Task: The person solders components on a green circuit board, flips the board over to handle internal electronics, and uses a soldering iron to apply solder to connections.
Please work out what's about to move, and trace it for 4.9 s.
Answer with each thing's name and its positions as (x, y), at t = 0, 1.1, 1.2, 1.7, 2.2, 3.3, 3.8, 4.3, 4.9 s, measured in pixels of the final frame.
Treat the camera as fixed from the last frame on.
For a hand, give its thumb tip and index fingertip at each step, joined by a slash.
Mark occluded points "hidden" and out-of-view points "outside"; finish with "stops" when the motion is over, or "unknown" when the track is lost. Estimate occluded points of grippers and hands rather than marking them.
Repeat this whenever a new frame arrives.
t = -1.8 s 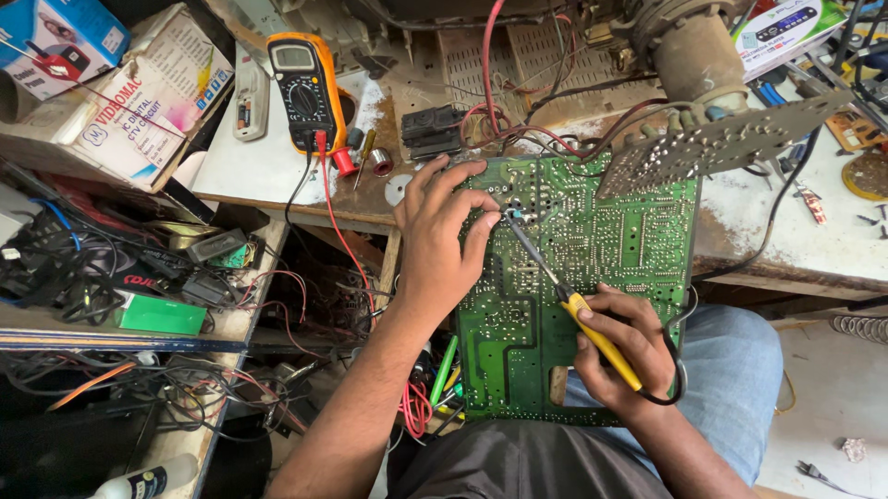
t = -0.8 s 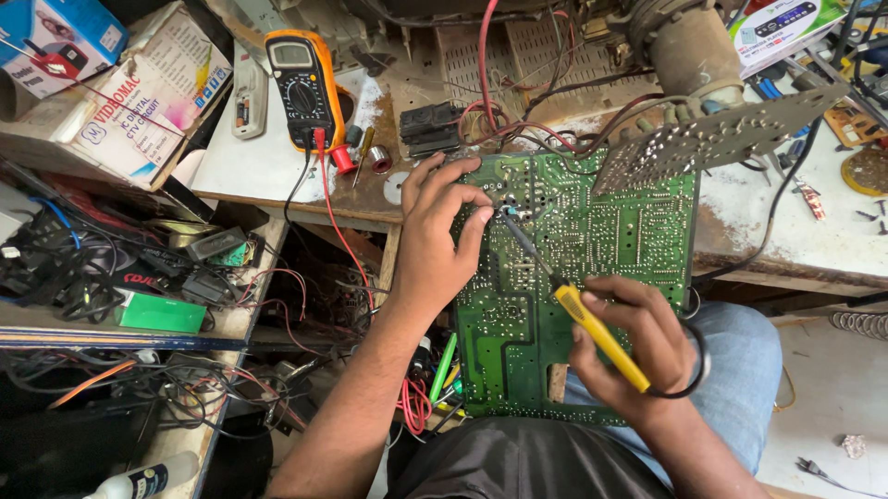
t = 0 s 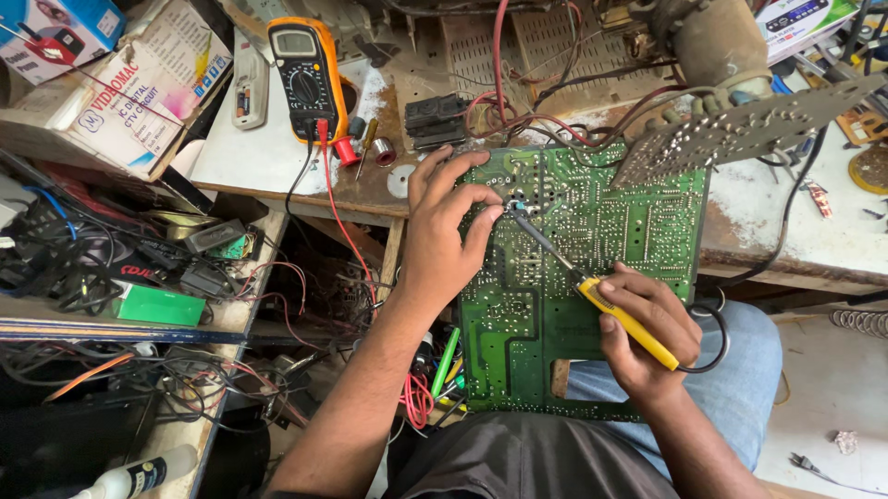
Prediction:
yellow-handled soldering iron: (594, 291) (635, 272) (633, 270) (626, 278) (631, 290) (636, 297) (633, 296) (630, 296) (593, 292)
left hand: (497, 212)/(493, 203) (514, 211)/(509, 202) (517, 212)/(511, 205) (514, 211)/(511, 200) (512, 212)/(510, 203) (506, 212)/(501, 206) (507, 209)/(500, 202) (503, 207)/(498, 202) (486, 206)/(479, 199)
right hand: (605, 306)/(607, 286) (647, 279)/(653, 258) (643, 275)/(649, 253) (634, 290)/(638, 262) (640, 305)/(647, 280) (650, 312)/(659, 288) (647, 311)/(657, 287) (644, 313)/(655, 290) (603, 309)/(610, 287)

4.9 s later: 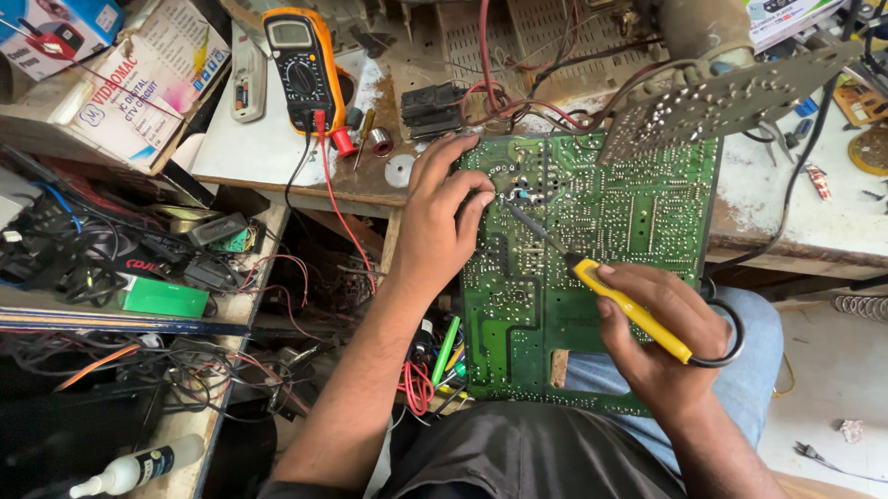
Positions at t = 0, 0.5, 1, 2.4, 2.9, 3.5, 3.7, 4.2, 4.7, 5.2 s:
yellow-handled soldering iron: (597, 280) (604, 272) (613, 264) (593, 274) (588, 273) (593, 265) (592, 267) (592, 267) (625, 275) (631, 285)
left hand: (488, 195)/(481, 188) (486, 190)/(481, 181) (503, 197)/(498, 185) (485, 189)/(480, 180) (487, 188)/(482, 178) (495, 194)/(490, 184) (493, 194)/(490, 184) (495, 196)/(492, 187) (488, 193)/(486, 187) (410, 178)/(405, 170)
right hand: (606, 297)/(613, 275) (610, 288)/(620, 263) (624, 273)/(628, 249) (605, 296)/(613, 274) (598, 293)/(604, 270) (605, 283)/(613, 258) (604, 288)/(613, 262) (604, 287)/(612, 263) (640, 294)/(651, 276) (647, 304)/(659, 285)

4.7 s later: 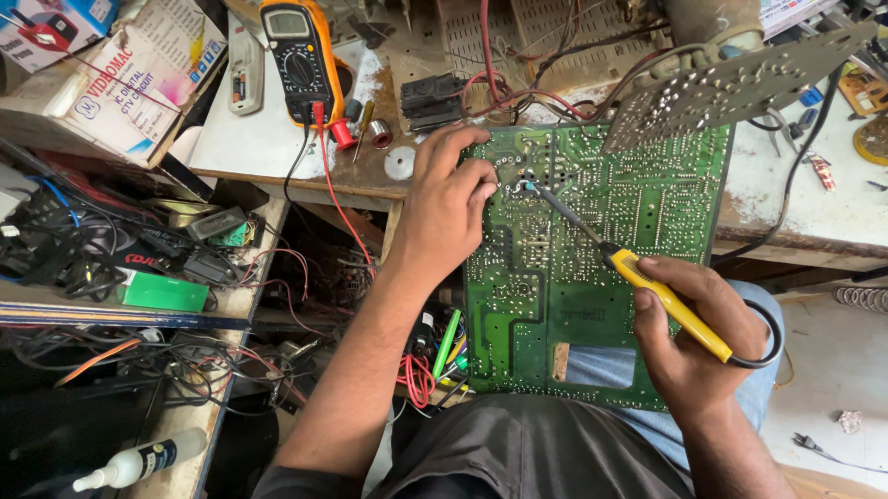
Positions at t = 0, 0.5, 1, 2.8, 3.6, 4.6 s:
large green circuit board: (587, 256) (583, 257) (583, 257) (583, 257) (601, 253) (659, 275)
yellow-handled soldering iron: (630, 268) (636, 277) (690, 287) hidden (784, 176) hidden
flyback transformer with red cable and grey cap: (422, 330) (422, 330) (422, 330) hidden (366, 326) (409, 321)
left hand: (489, 185)/(487, 179) (409, 170)/(404, 162) (348, 170)/(344, 164) (431, 343)/(405, 306) (396, 347)/(371, 274) (427, 357)/(442, 268)
right hand: (645, 286)/(656, 268) (652, 296)/(664, 277) (707, 316)/(715, 299) unknown

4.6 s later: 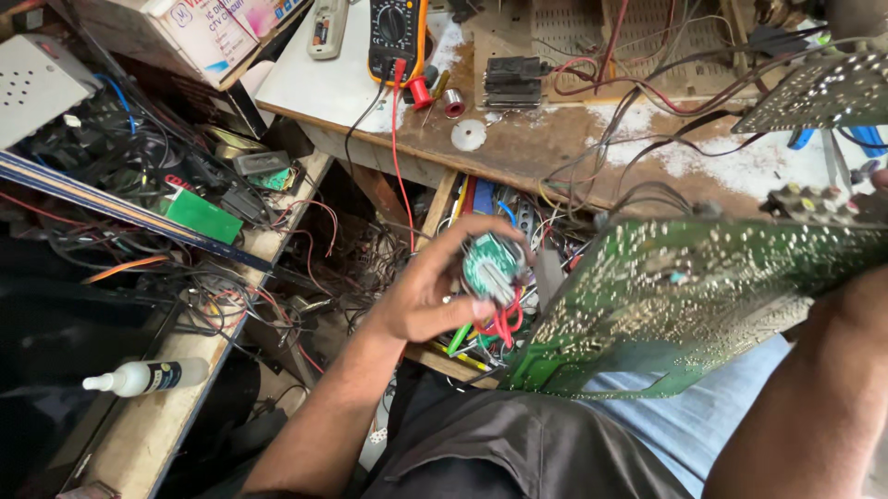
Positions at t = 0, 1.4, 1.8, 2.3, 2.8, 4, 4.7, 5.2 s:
large green circuit board: (687, 298) (791, 455) (779, 451) (792, 458) (788, 458) (797, 463) (801, 458) (803, 458)
flyback transformer with red cable and grey cap: (491, 269) (644, 364) (691, 434) (719, 434) (725, 435) (746, 449) (748, 459) (747, 428)
left hand: (483, 314)/(511, 235) (596, 431)/(755, 422) (631, 425)/(758, 377) (677, 431)/(802, 487) (673, 406)/(787, 482) (702, 431)/(819, 489) (727, 491)/outside (704, 486)/outside
right hand: outside/(870, 210) outside/(871, 361) outside outside outside outside outside outside

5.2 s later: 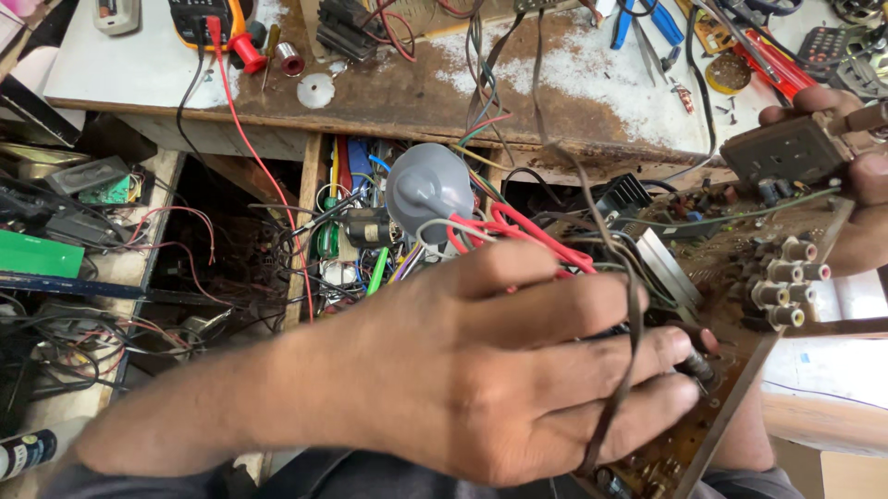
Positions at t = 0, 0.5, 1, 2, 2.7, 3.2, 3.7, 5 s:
large green circuit board: (687, 330) (678, 316) (615, 204) (509, 174) (499, 172) (485, 168) stops
yellow-handled soldering iron: hidden hidden (865, 113) (873, 115) (780, 107) (669, 162) (533, 230) (522, 232)
flyback transformer with red cable and grey cap: (610, 334) (648, 350) (530, 213) hidden hidden hidden hidden hidden
left hand: (581, 404)/(669, 392) (632, 488)/(661, 348) (520, 290)/(523, 174) (373, 112)/(409, 70) (367, 112)/(402, 70) (363, 116)/(399, 84) (363, 116)/(400, 82) (394, 121)/(402, 77)
right hand: (832, 157)/(813, 106) (824, 151)/(804, 117) (818, 61)/(781, 84) (878, 149)/(855, 134) (774, 148)/(782, 118) unknown

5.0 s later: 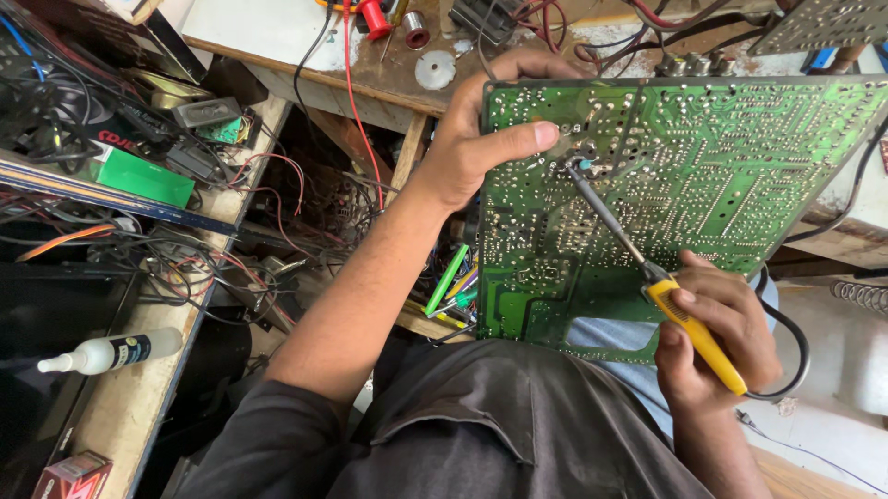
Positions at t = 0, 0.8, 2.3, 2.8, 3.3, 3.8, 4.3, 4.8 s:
yellow-handled soldering iron: (659, 284) (654, 282) (696, 262) (681, 274) (706, 285) (721, 273) (710, 268) (704, 273)
left hand: (547, 137)/(566, 85) (550, 135)/(578, 82) (540, 82)/(579, 83) (558, 94)/(582, 85) (560, 94)/(584, 87) (563, 99)/(580, 88) (571, 103)/(582, 86) (575, 106)/(584, 83)
right hand: (669, 319)/(680, 292) (662, 320)/(674, 290) (735, 295)/(738, 273) (701, 298)/(705, 275) (722, 317)/(727, 292) (748, 311)/(750, 284) (713, 302)/(727, 268) (708, 308)/(722, 259)

